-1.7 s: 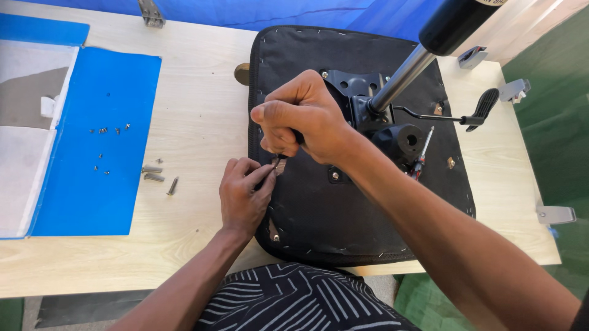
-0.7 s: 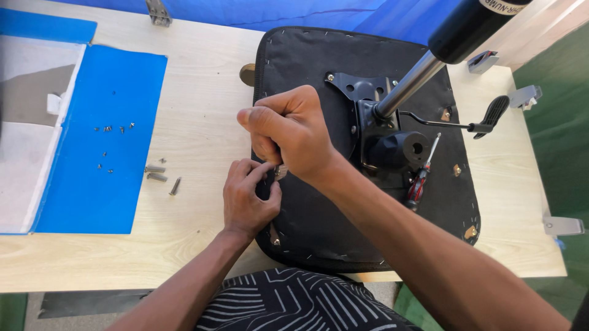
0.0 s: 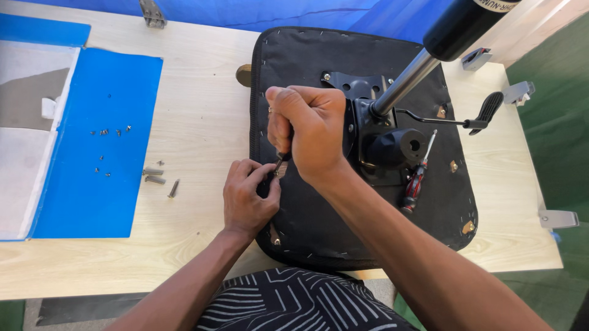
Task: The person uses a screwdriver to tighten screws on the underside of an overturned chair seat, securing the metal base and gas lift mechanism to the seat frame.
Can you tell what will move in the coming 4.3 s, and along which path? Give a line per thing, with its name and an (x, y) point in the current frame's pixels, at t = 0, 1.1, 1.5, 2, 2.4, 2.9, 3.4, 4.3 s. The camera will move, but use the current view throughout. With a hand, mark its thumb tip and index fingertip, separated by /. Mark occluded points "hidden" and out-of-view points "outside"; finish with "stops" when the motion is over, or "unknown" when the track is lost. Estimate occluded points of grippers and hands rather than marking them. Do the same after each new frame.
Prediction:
black-handled screwdriver: (285, 150) (280, 146) (278, 144) (309, 127) (307, 98) (295, 58) (290, 60) (283, 54)
left hand: (275, 179)/(273, 167) (277, 176)/(273, 169) (277, 174)/(273, 169) (277, 167)/(276, 165) (274, 135)/(277, 132) (274, 112)/(271, 108) (272, 110)/(271, 108) (271, 108)/(269, 112)
right hand: (278, 90)/(283, 133) (260, 102)/(270, 145) (281, 78)/(279, 122) (312, 71)/(317, 108) (288, 76)/(290, 85) (285, 51)/(291, 41) (278, 54)/(285, 41) (280, 62)/(282, 22)

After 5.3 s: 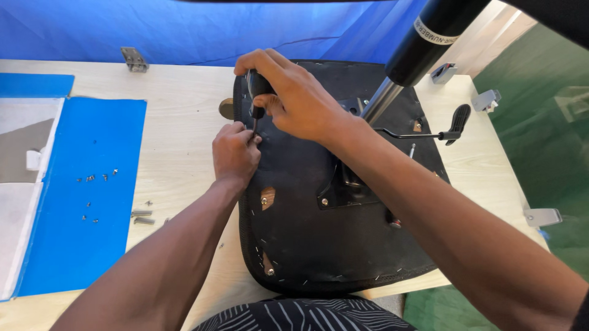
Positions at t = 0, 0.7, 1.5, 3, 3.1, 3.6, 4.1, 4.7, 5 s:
black-handled screwdriver: (259, 99) (266, 99) (262, 98) (360, 258) (361, 263) (343, 274) (332, 264) (299, 282) (298, 293)
left hand: (258, 135)/(254, 138) (266, 133)/(257, 140) (262, 138)/(255, 141) (272, 260)/(270, 244) (275, 266)/(272, 245) (278, 266)/(274, 256) (278, 267)/(275, 261) (275, 269)/(274, 261) (273, 274)/(272, 266)
right hand: (263, 100)/(243, 69) (255, 78)/(277, 68) (251, 104)/(258, 76) (352, 248)/(367, 236) (353, 253)/(369, 243) (329, 271)/(350, 253) (322, 272)/(336, 237) (288, 299)/(283, 270) (284, 307)/(282, 287)

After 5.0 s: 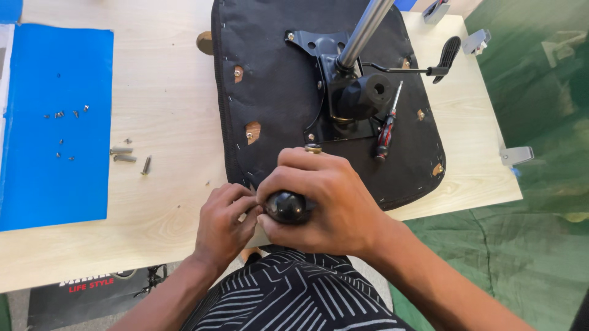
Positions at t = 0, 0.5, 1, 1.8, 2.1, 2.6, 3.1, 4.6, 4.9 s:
black-handled screwdriver: (285, 206) (253, 193) (260, 177) (273, 172) (270, 169) (266, 177) (230, 190) (280, 170) (274, 159)
left hand: (259, 210)/(258, 201) (267, 220)/(256, 204) (263, 214)/(259, 209) (262, 212)/(262, 198) (269, 216)/(264, 200) (271, 206)/(261, 205) (262, 216)/(255, 184) (268, 209)/(261, 206) (269, 199)/(259, 205)
right hand: (270, 221)/(269, 199) (221, 222)/(249, 227) (224, 183)/(249, 203) (240, 148)/(247, 180) (240, 140)/(245, 175) (238, 164)/(245, 187) (197, 193)/(236, 213) (263, 133)/(271, 181) (251, 137)/(255, 158)

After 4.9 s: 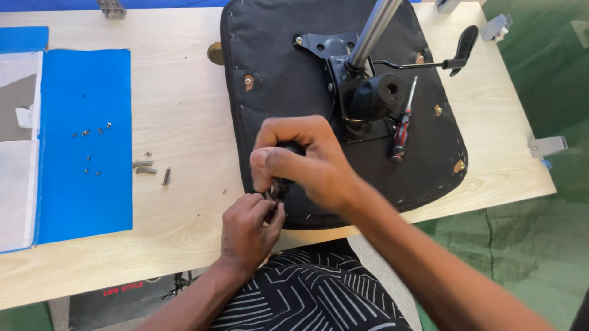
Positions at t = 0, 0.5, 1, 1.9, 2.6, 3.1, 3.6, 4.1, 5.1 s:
black-handled screwdriver: (283, 173) (270, 184) (269, 180) (285, 174) (275, 207) (274, 198) (274, 190) (263, 190) (285, 184)
left hand: (283, 206)/(273, 212) (285, 207)/(275, 211) (283, 210)/(279, 201) (279, 216)/(274, 214) (279, 219)/(263, 230) (271, 214)/(266, 215) (274, 216)/(273, 207) (277, 211)/(268, 211) (274, 219)/(268, 223)
right hand: (260, 153)/(266, 173) (233, 190)/(278, 198) (228, 184)/(272, 197) (246, 164)/(277, 197) (232, 213)/(265, 220) (222, 215)/(261, 223) (260, 216)/(246, 208) (243, 208)/(230, 202) (271, 193)/(259, 210)

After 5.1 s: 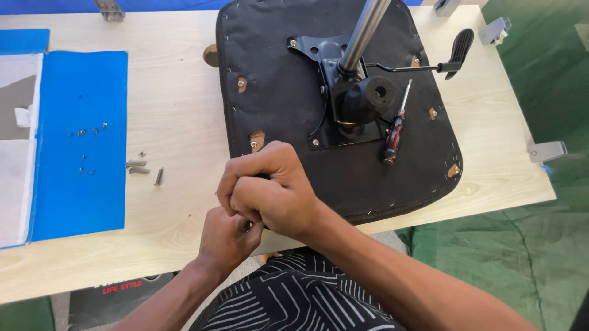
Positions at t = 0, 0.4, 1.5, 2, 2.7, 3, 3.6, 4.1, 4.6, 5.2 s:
black-handled screwdriver: (259, 184) (272, 186) (257, 177) (252, 189) (274, 207) (281, 190) hidden hidden (363, 134) (362, 119)
left hand: (262, 220)/(255, 224) (262, 226)/(257, 221) (269, 213)/(267, 213) (265, 224)/(263, 216) (263, 233)/(258, 222) (268, 223)/(268, 214) (262, 225)/(259, 217) (260, 227)/(261, 219) (303, 162)/(301, 157) (320, 149)/(318, 146)
right hand: (244, 193)/(232, 209) (253, 176)/(237, 191) (244, 195)/(275, 201) (228, 197)/(253, 217) (245, 184)/(251, 225) (247, 173)/(256, 210) (221, 220)/(255, 237) (230, 183)/(251, 223) (396, 93)/(391, 107) (386, 93)/(386, 96)

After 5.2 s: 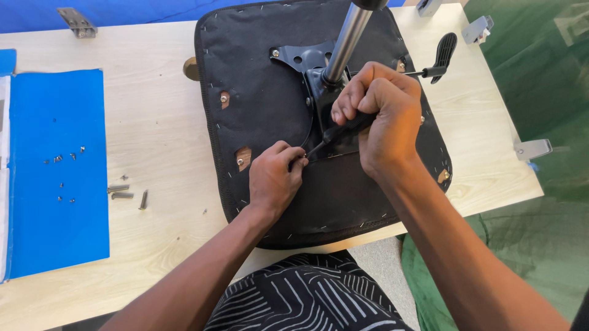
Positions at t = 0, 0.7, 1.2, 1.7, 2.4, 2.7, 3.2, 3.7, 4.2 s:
black-handled screwdriver: (342, 130) (332, 124) (327, 122) (325, 121) (336, 113) (349, 118) (441, 137) (488, 130) (465, 101)
left hand: (305, 156)/(302, 153) (306, 156)/(302, 154) (306, 159)/(300, 152) (308, 152)/(304, 151) (310, 155)/(305, 154) (311, 156)/(303, 153) (338, 172)/(330, 172) (388, 155)/(371, 148) (388, 152)/(378, 143)
right hand: (365, 102)/(365, 106) (350, 95)/(341, 102) (332, 98)/(320, 99) (312, 107)/(327, 125) (332, 80)/(342, 112) (361, 80)/(359, 111) (472, 97)/(466, 116) (539, 90)/(531, 106) (485, 53)/(479, 82)

